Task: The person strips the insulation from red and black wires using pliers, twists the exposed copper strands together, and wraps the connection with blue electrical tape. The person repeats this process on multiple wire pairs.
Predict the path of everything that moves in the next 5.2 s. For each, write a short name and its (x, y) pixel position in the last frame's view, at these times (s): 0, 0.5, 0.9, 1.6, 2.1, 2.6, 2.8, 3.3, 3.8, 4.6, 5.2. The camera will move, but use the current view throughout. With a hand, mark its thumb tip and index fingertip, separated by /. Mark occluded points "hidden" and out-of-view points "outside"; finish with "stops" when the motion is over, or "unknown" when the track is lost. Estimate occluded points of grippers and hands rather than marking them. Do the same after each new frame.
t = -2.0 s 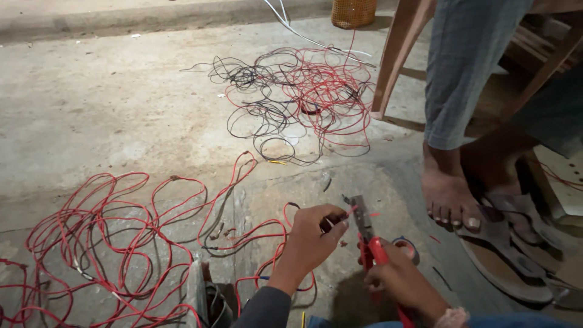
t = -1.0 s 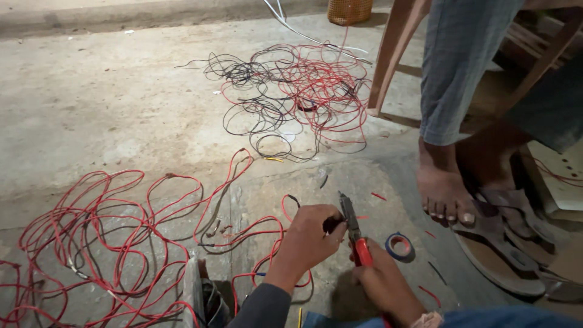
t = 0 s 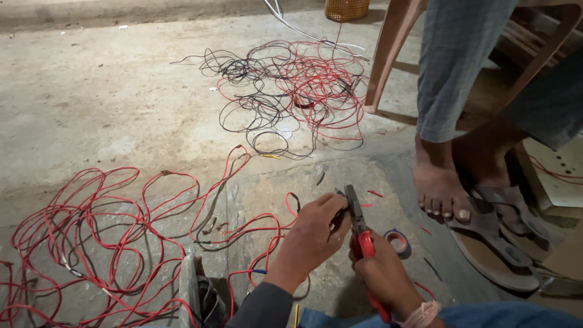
red-handled pliers: (362, 233) (359, 233) (360, 235) (364, 233) (365, 232) (399, 242) (386, 246) (369, 244) (359, 234) (359, 225) (366, 240)
red wire with black taped joint: (268, 221) (264, 222) (256, 222) (261, 222) (259, 222) (268, 250) (271, 250) (264, 248) (255, 249) stops
left hand: (347, 218)/(344, 211) (342, 217)/(337, 222) (341, 218)/(338, 226) (347, 216)/(345, 212) (347, 212)/(343, 220) (361, 202)/(345, 234) (345, 223)/(337, 236) (317, 235)/(319, 233) (307, 230)/(305, 225) (296, 199)/(301, 226) (331, 219)/(336, 235)
right hand: (361, 266)/(354, 253) (360, 267)/(354, 237) (361, 266)/(357, 238) (361, 268)/(353, 247) (365, 266)/(357, 234) (399, 256)/(400, 253) (386, 249)/(385, 252) (367, 237)/(362, 246) (355, 234)/(363, 245) (349, 221)/(347, 229) (364, 245)/(358, 248)

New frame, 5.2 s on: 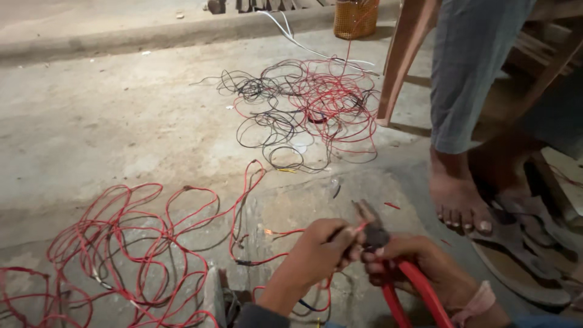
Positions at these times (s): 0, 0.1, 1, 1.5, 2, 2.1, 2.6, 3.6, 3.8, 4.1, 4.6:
red-handled pliers: (384, 253) (375, 265) (372, 241) (377, 244) (406, 240) (432, 244) (366, 237) (385, 268) (374, 268) (383, 273) (383, 273)
red wire with black taped joint: (271, 258) (272, 259) (276, 250) (279, 249) (277, 253) (282, 248) (275, 256) (286, 207) (290, 210) (295, 210) (297, 213)
red wire with blue taped joint: (312, 306) (312, 306) (312, 306) (312, 306) (312, 306) (312, 306) (312, 306) (312, 306) (312, 306) (287, 276) (317, 274)
left hand: (348, 231)/(354, 248) (342, 237)/(348, 247) (341, 237)/(342, 228) (353, 231)/(352, 225) (346, 182)/(361, 228) (360, 195)/(369, 233) (322, 223)/(323, 213) (250, 161)/(259, 170) (251, 176)/(263, 176) (261, 166)/(273, 173) (265, 166)/(275, 168)
right hand: (382, 258)/(377, 261) (378, 272)/(369, 271) (378, 280)/(363, 259) (384, 282)/(374, 270) (431, 267)/(379, 230) (422, 257)/(377, 224) (376, 232)/(380, 240) (381, 265)/(391, 258) (377, 273)/(380, 254) (321, 246)/(324, 230) (413, 222)/(409, 218)

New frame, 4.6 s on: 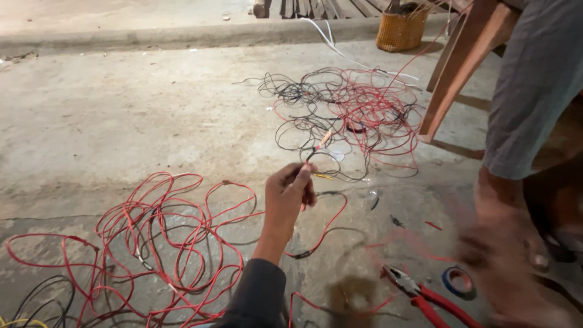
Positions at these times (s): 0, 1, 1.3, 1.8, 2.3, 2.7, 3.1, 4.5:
red wire with black taped joint: (333, 220) (334, 241) (337, 240) (349, 251) (321, 246) (317, 247) stops
red wire with blue taped joint: (387, 287) (458, 248) (419, 285) (471, 261) (448, 262) (453, 266) (459, 258) (468, 264)
left hand: (307, 170)/(316, 173) (404, 250)/(419, 258) (420, 251)/(418, 264) (349, 222)/(356, 211) (401, 257)/(401, 252) (396, 255)/(398, 250) (393, 249)/(402, 252) (399, 254)/(399, 246)
right hand: (454, 247)/(449, 242) (417, 254)/(421, 245) (421, 255)/(426, 249) (459, 240)/(456, 228) (410, 253)/(407, 247) (416, 251)/(405, 247) (419, 247)/(409, 247) (413, 247)/(405, 253)

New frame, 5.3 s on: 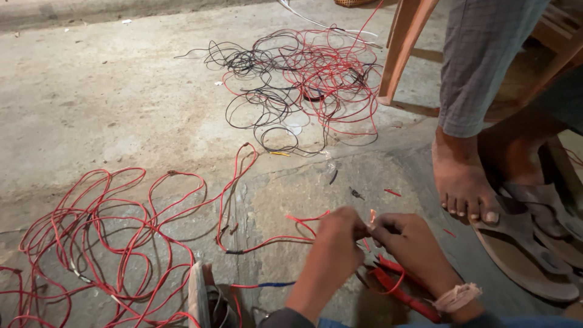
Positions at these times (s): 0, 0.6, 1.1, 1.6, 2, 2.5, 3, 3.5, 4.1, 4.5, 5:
red wire with blue taped joint: (394, 288) (390, 279) (376, 296) (382, 291) (389, 282) (389, 288) (395, 298) (387, 279) (390, 286) (400, 298) (402, 298)
left hand: (354, 244)/(360, 230) (348, 236)/(351, 217) (343, 235)/(348, 221) (346, 236)/(350, 221) (354, 223)/(358, 218) (361, 222)/(362, 221) (369, 239)/(371, 239) (348, 214)/(353, 212) (356, 215)/(357, 213) (354, 231)/(357, 219) (356, 228)/(358, 215)
right hand: (374, 227)/(371, 235) (365, 228)/(366, 216) (372, 226)/(366, 233) (368, 231)/(369, 221) (368, 233)/(368, 220) (373, 229)/(366, 218) (384, 239)/(388, 242) (375, 213)/(377, 213) (374, 224)/(367, 206) (372, 228)/(368, 226) (378, 229)/(375, 208)

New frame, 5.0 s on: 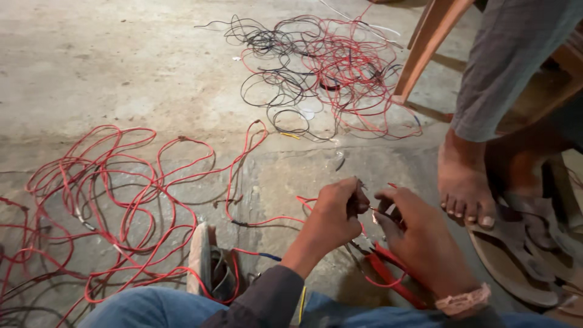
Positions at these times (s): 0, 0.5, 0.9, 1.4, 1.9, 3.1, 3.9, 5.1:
red wire with blue taped joint: (390, 284) (373, 291) (372, 279) (364, 281) (375, 280) (375, 287) (397, 285) (409, 278)
left hand: (354, 216)/(359, 203) (355, 219)/(364, 208) (354, 217)/(352, 199) (363, 213)/(362, 199) (358, 220)/(361, 202) (353, 217)/(359, 205) (368, 210)/(377, 217) (376, 233)/(367, 235)
right hand: (377, 218)/(377, 198) (381, 216)/(375, 219) (371, 214)/(377, 201) (381, 218)/(370, 212) (374, 217)/(377, 208) (374, 212)/(377, 209) (399, 203)/(395, 222) (383, 225)/(392, 242)

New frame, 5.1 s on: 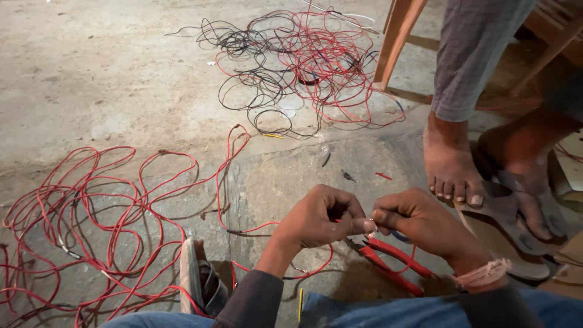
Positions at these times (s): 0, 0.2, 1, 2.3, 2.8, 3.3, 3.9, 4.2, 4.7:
red wire with black taped joint: (268, 224) (271, 222) (274, 220) (269, 222) (278, 219) (284, 219) (280, 219) (282, 222) (271, 224)
red wire with blue taped joint: (406, 266) (410, 265) (397, 256) (400, 260) (417, 264) hidden hidden hidden hidden
left hand: (368, 225)/(360, 228) (366, 223)/(355, 220) (359, 197)/(366, 206) (370, 199)/(365, 212) (375, 209)/(379, 200) (367, 207)/(367, 204) (358, 207)/(355, 219) (358, 200)/(357, 213) (351, 195)/(350, 206)
right hand: (375, 216)/(386, 231) (371, 214)/(380, 223) (373, 199)/(372, 199) (380, 205)/(371, 196) (393, 203)/(390, 208) (379, 212)/(375, 216) (366, 211)/(371, 208) (366, 206)/(370, 211) (370, 200)/(367, 205)

